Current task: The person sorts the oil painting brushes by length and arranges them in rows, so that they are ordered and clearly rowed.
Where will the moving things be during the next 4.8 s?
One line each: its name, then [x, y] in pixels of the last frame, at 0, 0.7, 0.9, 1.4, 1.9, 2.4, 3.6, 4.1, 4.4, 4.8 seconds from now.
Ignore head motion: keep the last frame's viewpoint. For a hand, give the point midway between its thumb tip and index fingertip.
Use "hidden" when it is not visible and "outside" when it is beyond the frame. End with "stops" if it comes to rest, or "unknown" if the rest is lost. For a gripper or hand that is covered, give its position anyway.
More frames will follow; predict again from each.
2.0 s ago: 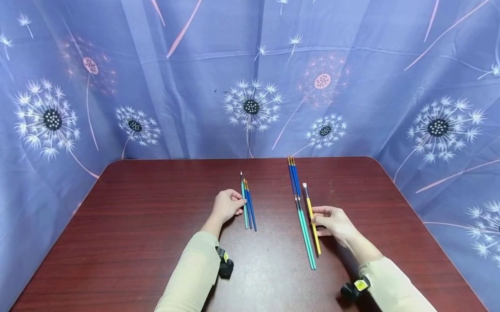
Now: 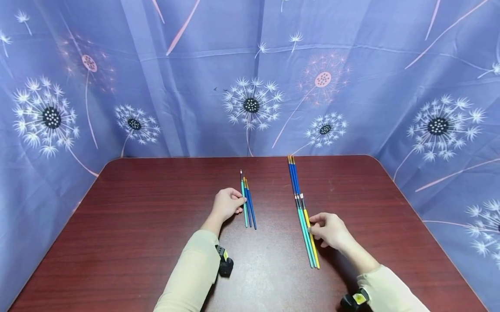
right hand: [312, 226] [310, 216] [308, 212] [300, 206] [283, 201] [267, 198] [254, 202] [256, 201] stops

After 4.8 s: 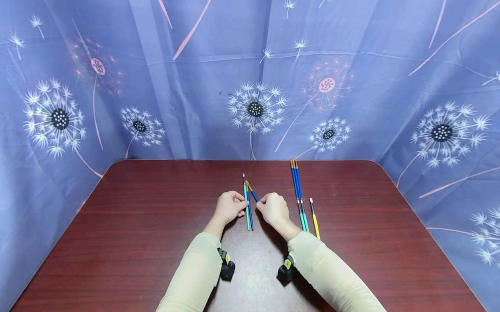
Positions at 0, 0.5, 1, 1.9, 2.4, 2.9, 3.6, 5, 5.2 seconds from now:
blue paintbrush: [259, 205] [261, 203] [263, 199] [278, 191] [287, 187] [293, 184] [301, 180] stops
right hand: [261, 206] [262, 203] [265, 199] [281, 193] [290, 188] [296, 185] [304, 180] stops

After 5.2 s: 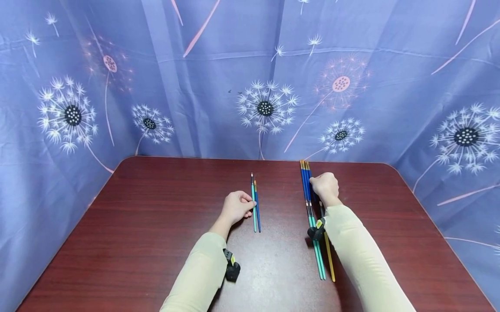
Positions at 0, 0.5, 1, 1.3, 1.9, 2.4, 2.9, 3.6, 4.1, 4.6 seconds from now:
right hand: [315, 181] [313, 181] [314, 181] [314, 182] [315, 182] [314, 179] [307, 181] [291, 189] [280, 195] [267, 204]

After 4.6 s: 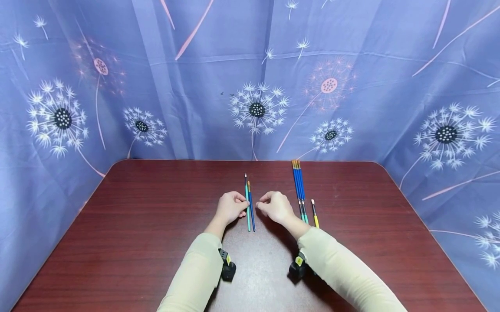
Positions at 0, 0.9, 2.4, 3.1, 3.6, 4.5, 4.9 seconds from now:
blue paintbrush: [252, 206] [261, 204] [270, 199] [273, 197] [277, 195] [292, 189] [301, 185]
right hand: [261, 203] [263, 203] [273, 201] [277, 198] [281, 197] [297, 191] [307, 188]

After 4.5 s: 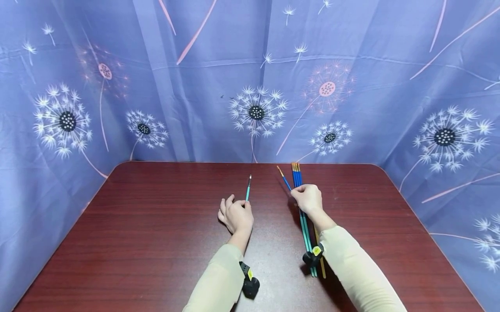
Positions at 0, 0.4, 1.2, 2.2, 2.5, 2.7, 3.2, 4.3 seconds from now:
blue paintbrush: [291, 191] [300, 187] [307, 183] [303, 182] stops
mint green paintbrush: [247, 203] [247, 201] [247, 203] [247, 203] [245, 204] [247, 203] [250, 207] [268, 223]
left hand: [251, 203] [249, 203] [251, 204] [250, 204] [250, 204] [250, 203] [254, 207] [272, 219]
right hand: [296, 193] [306, 189] [310, 184] stops

